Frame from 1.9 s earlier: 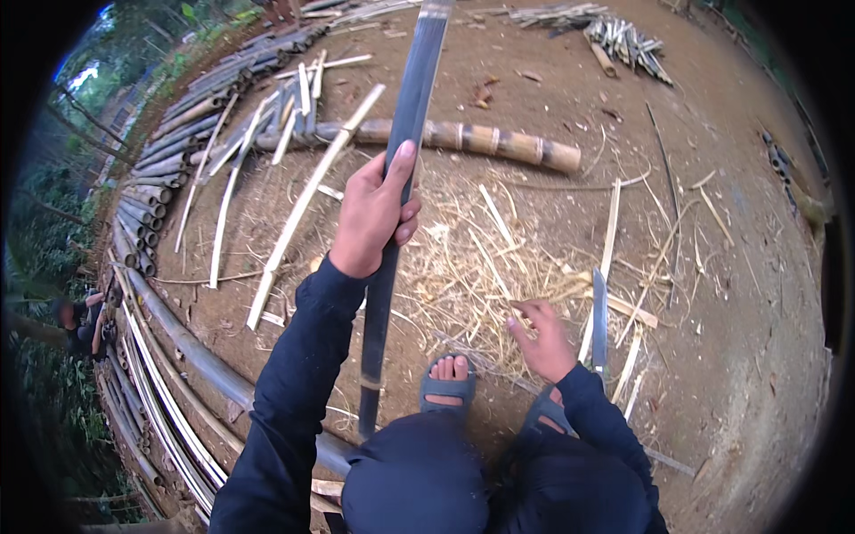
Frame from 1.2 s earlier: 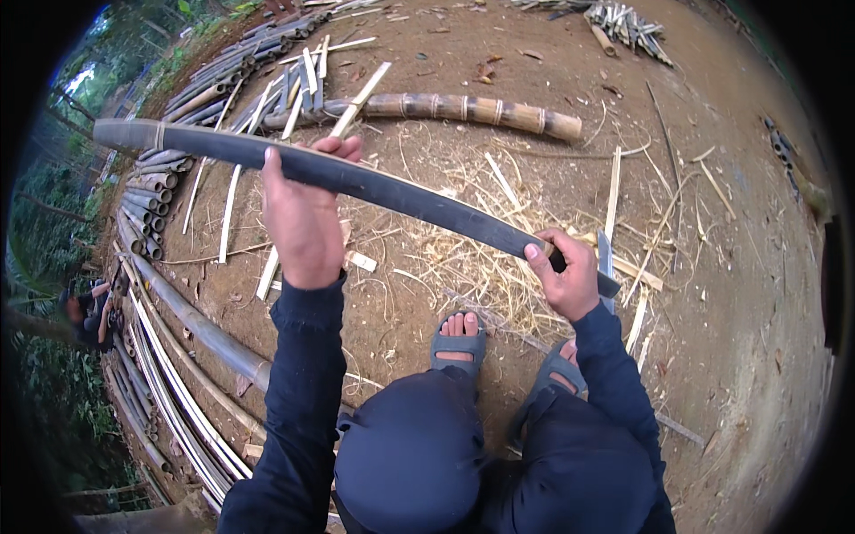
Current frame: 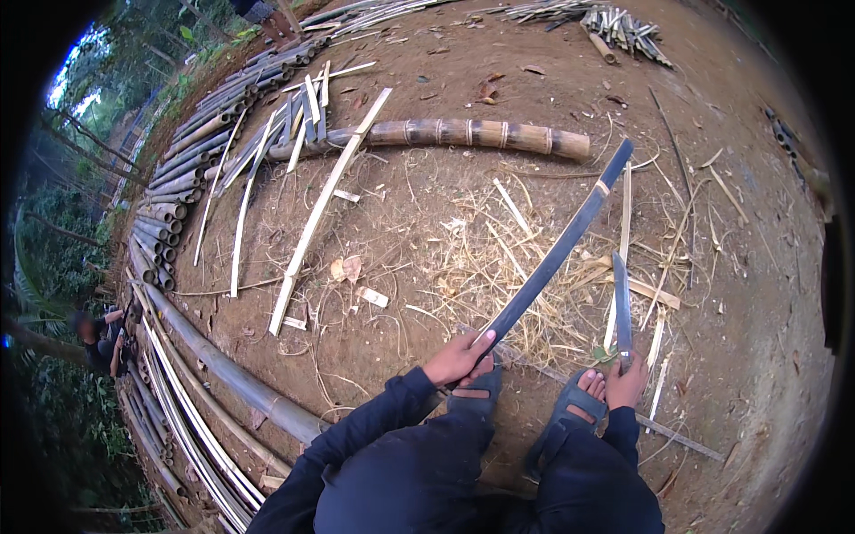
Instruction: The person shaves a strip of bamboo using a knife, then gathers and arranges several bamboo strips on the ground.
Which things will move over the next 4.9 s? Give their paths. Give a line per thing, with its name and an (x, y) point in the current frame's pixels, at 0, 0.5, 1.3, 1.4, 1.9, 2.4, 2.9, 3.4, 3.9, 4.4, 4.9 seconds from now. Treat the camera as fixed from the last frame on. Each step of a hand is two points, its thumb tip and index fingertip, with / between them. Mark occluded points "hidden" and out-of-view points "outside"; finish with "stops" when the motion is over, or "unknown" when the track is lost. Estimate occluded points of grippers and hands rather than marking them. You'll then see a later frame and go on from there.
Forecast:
dark-skinned bamboo strip: (541, 276) (527, 287) (508, 293) (507, 291) (516, 295) (527, 316) (520, 318) (525, 317) (532, 311) (583, 278) (583, 268)
long knife with wooden handle: (623, 320) (623, 320) (623, 320) (623, 320) (620, 318) (625, 309) (515, 348) (528, 321) (549, 294) (641, 265) (614, 382)
left hand: (492, 333)/(489, 355) (496, 333)/(493, 335) (468, 373)/(449, 373) (467, 372)/(448, 373) (472, 380)/(455, 377) (459, 411)/(452, 406) (446, 392)/(457, 385) (485, 362)/(493, 367) (486, 363)/(501, 359) (477, 373)/(477, 386) (490, 355)/(490, 366)
right hand: (619, 364)/(633, 353) (616, 371)/(633, 358) (579, 419)/(593, 394) (574, 414)/(592, 394) (622, 368)/(637, 360) (612, 354)/(623, 353) (528, 398)/(542, 385) (562, 364)/(575, 363) (545, 314)/(558, 325) (575, 277)/(585, 288) (548, 395)/(566, 387)

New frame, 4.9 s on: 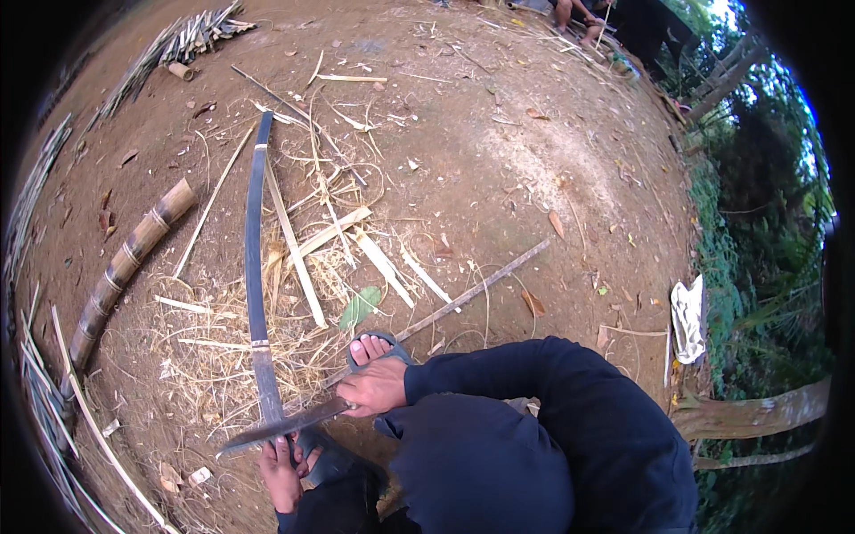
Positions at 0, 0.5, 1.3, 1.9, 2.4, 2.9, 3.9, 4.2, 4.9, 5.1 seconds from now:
dark-skinned bamboo strip: (255, 294) (265, 295) (261, 301) (260, 317) (263, 320) (259, 321) (262, 327) (261, 330) (265, 345) (267, 348)
long knife with wooden handle: (305, 421) (289, 340) (305, 423) (284, 369) (288, 363) (282, 364) (296, 377) (286, 343) (286, 408) (290, 430)
left hand: (279, 434)/(292, 437) (292, 442)/(299, 441) (292, 448)/(299, 448) (297, 448)/(300, 440) (298, 447)/(308, 442) (296, 449)/(307, 446) (293, 447)/(307, 446) (297, 454)/(309, 451) (295, 469)/(315, 468) (292, 475)/(319, 482)
right hand: (345, 405)/(350, 381) (337, 359)/(340, 344) (348, 393)/(349, 373) (342, 374)/(343, 357) (346, 384)/(346, 364) (343, 379)/(347, 362) (338, 383)/(339, 364) (330, 338)/(337, 326) (333, 408)/(318, 383) (341, 411)/(308, 400)

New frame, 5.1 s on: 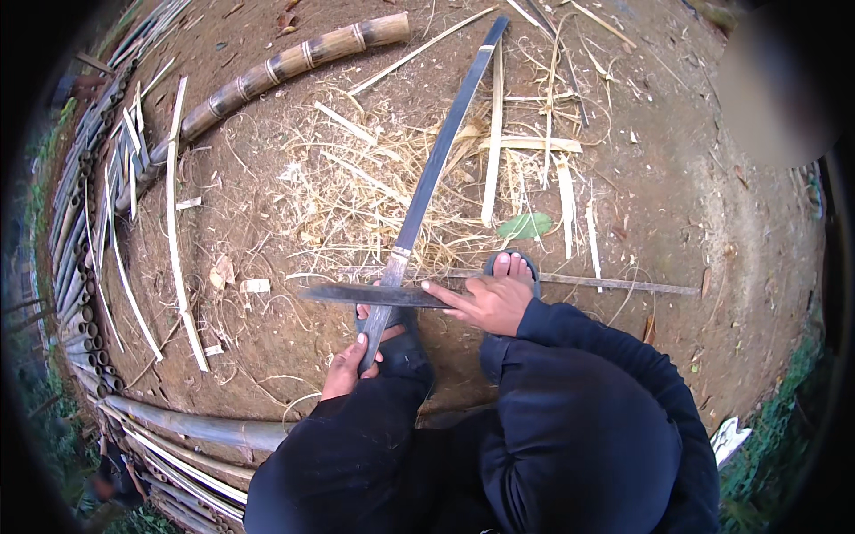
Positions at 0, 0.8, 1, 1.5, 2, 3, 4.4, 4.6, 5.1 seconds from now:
dark-skinned bamboo strip: (418, 207) (416, 203) (421, 205) (424, 208) (424, 205) (424, 160) (413, 178) (413, 182) (405, 183)
long knife with wooden handle: (397, 296) (412, 243) (436, 190) (420, 204) (477, 97) (474, 110) (486, 74) (484, 70) (465, 87)
left hand: (358, 337)/(379, 358) (346, 352)/(360, 376) (343, 349)/(357, 372) (343, 363)/(354, 387) (342, 363)/(353, 385) (403, 245)/(382, 234) (368, 278)/(353, 290) stops
right hand: (454, 309)/(434, 279) (480, 246)/(450, 219) (497, 206)/(471, 178) (486, 207)/(458, 178) (520, 125)/(511, 98) (501, 141)/(495, 119) (511, 108)/(500, 84) (517, 101)/(508, 80) (510, 102)/(497, 83)

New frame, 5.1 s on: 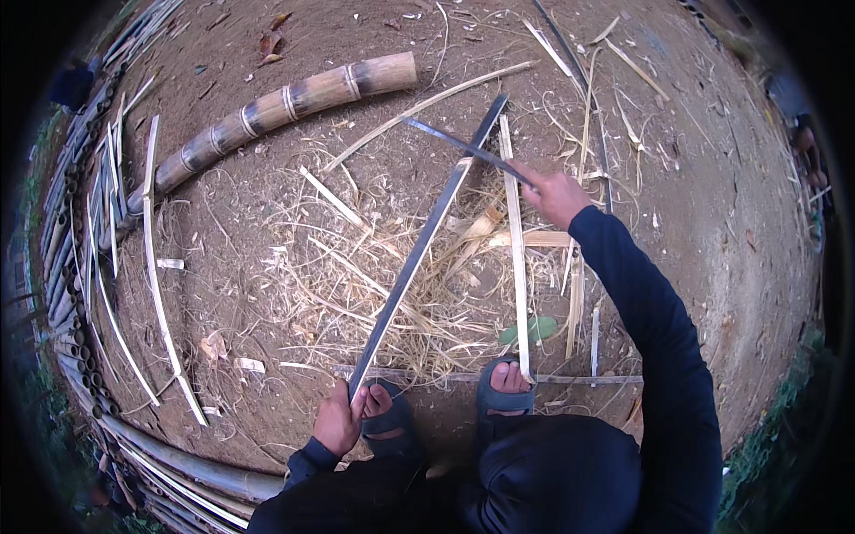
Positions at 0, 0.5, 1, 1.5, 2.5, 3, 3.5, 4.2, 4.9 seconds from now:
dark-skinned bamboo strip: (406, 274) (411, 275) (415, 281) (409, 288) (416, 290) (418, 295) (413, 294) (409, 298) (400, 305)
long knife with wooden handle: (482, 154) (552, 117) (448, 239) (473, 169) (537, 161) (476, 237) (484, 197) (463, 252) (480, 202)
left hand: (364, 389)/(349, 393) (368, 391)/(352, 390) (369, 396)/(350, 399) (364, 396)/(351, 405) (365, 397)/(351, 403) (366, 400)/(346, 398) (358, 407)/(338, 399) (339, 405)/(331, 401) (341, 410)/(334, 406)
right hand: (533, 178)/(521, 151) (563, 150)/(563, 133) (502, 274)/(490, 241) (533, 188)/(521, 162) (557, 211)/(557, 185) (516, 272)/(510, 244) (518, 244)/(514, 215) (522, 246)/(516, 222) (531, 238)/(524, 217)

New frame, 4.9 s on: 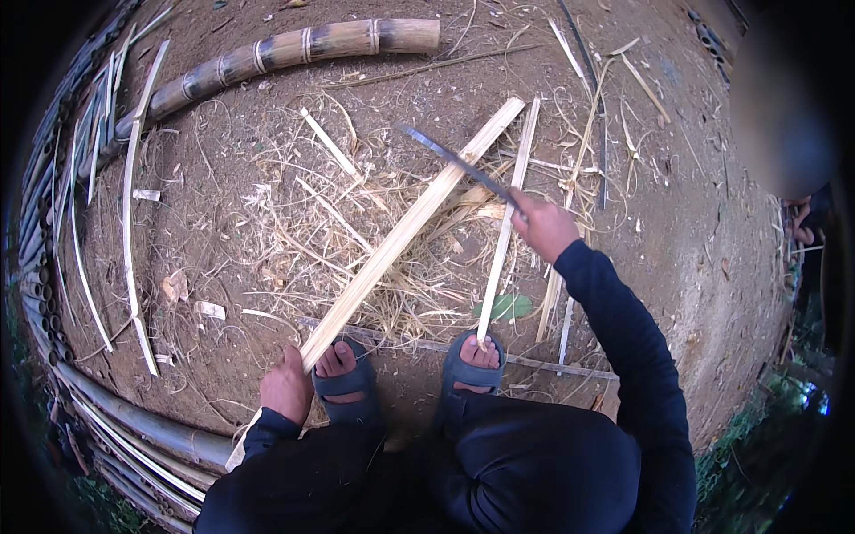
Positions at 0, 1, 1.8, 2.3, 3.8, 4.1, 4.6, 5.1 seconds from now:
dark-skinned bamboo strip: (378, 263) (386, 269) (389, 272) (350, 252) (423, 283) (417, 282) (416, 277) (412, 276)
long knife with wooden handle: (476, 174) (503, 151) (561, 129) (533, 235) (523, 283) stops
left hand: (302, 367)/(296, 361) (308, 374)/(305, 370) (315, 392)/(311, 394) (292, 356)/(307, 404) (319, 380)/(323, 418) stops
right hand: (521, 216)/(516, 196) (523, 199)/(522, 183) (585, 178)/(588, 171) (526, 285)/(550, 265) (562, 135)/(542, 125) (547, 144)/(530, 133) (542, 138)/(533, 135) (567, 141)/(548, 135)

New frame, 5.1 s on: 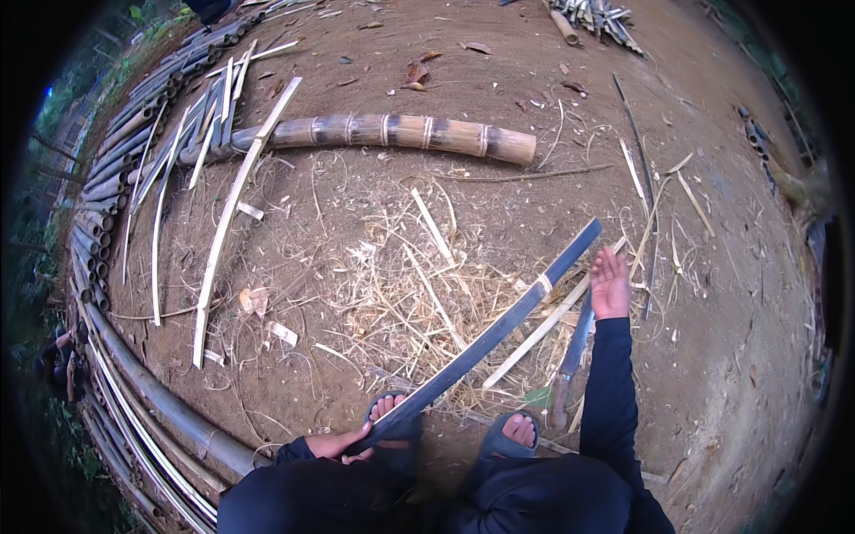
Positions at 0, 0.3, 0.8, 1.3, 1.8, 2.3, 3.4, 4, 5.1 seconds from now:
dark-skinned bamboo strip: (474, 352) (480, 348) (480, 345) (477, 348) (483, 349) (491, 357) (517, 387) stops
left hand: (367, 423)/(358, 456) (368, 421)/(363, 456) (367, 423)/(359, 458) (367, 426)/(361, 456) (372, 421)/(362, 454) (378, 430)/(366, 459) (388, 432)/(375, 458) stops
right hand: (618, 253)/(604, 247) (591, 254)/(577, 250) (586, 255)/(575, 252) (585, 259)/(580, 259) (584, 263)/(567, 259) (596, 270)/(580, 261) (632, 299)/(632, 290) (642, 296)/(641, 285) (634, 291)/(640, 285)

